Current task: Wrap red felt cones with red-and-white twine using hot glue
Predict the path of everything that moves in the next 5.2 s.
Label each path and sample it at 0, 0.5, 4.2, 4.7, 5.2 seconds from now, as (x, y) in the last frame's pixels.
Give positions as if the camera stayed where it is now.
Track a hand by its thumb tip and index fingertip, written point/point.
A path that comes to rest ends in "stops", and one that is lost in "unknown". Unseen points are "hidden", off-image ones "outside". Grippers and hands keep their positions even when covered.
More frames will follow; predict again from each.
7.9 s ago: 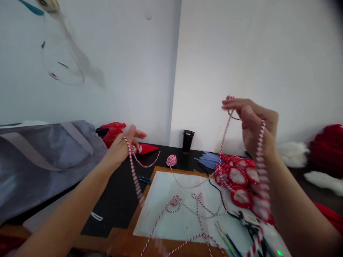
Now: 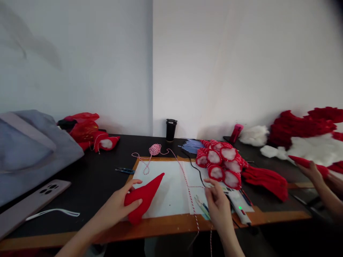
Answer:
red felt cone: (141, 199) (155, 195) (159, 195) (155, 198) (162, 198)
white hot glue gun: (237, 203) (229, 197) hidden (221, 190) (214, 183)
left hand: (142, 197)/(141, 185) (153, 203)/(152, 183) (161, 202)/(155, 188) (159, 200)/(150, 188) (165, 200)/(161, 189)
right hand: (206, 188)/(202, 184) (227, 200)/(233, 195) unknown

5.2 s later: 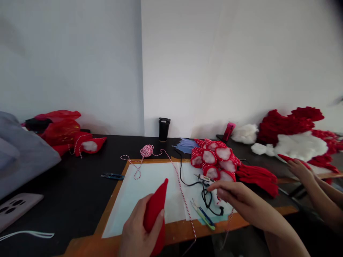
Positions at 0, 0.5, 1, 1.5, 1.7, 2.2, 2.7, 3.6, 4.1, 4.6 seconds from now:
red felt cone: (156, 212) (164, 217) (164, 222) (159, 224) (155, 231) (146, 229) (152, 225) (162, 208) (177, 195) (181, 190)
left hand: (159, 210)/(155, 197) (164, 218)/(164, 201) (163, 223)/(167, 203) (160, 225)/(170, 204) (153, 226)/(153, 203) (142, 224)/(129, 201) (151, 216)/(132, 200) (160, 196)/(150, 209) (151, 190)/(151, 204) (169, 196)/(170, 202)
right hand: (218, 191)/(209, 192) (179, 190)/(164, 184) (172, 193)/(157, 188) (159, 197)/(156, 189) (154, 180)/(154, 188) (158, 192)/(162, 200) (160, 203)/(159, 214) (173, 222)/(175, 197) (176, 207)/(184, 187) (179, 203)/(188, 184)

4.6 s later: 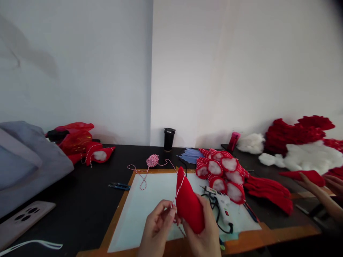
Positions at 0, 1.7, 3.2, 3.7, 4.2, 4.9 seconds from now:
red felt cone: (188, 202) (177, 228) (181, 220) (185, 221) (180, 201) (184, 219)
left hand: (176, 208)/(177, 214) (176, 212)/(177, 211) (166, 204)/(164, 215) (174, 211)/(177, 223) (184, 230)/(186, 237) (169, 205)/(167, 214)
right hand: (186, 216)/(194, 196) (189, 218)/(185, 202) (198, 191)/(195, 189) (202, 182)/(198, 181) (199, 179)/(203, 171) (200, 186)/(201, 175)

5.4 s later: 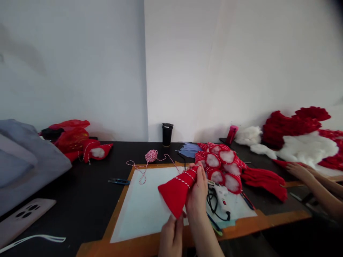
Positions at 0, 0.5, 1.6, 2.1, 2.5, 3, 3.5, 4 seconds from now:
red felt cone: (178, 191) (185, 195) (190, 199) (187, 189) (185, 183) (183, 179) (182, 186) (173, 194)
left hand: (184, 218)/(185, 219) (181, 212)/(182, 222) (153, 198)/(155, 202) (177, 202)/(178, 205) unknown
right hand: (199, 166)/(199, 162) (203, 171)/(209, 161) (207, 165)/(207, 157) unknown

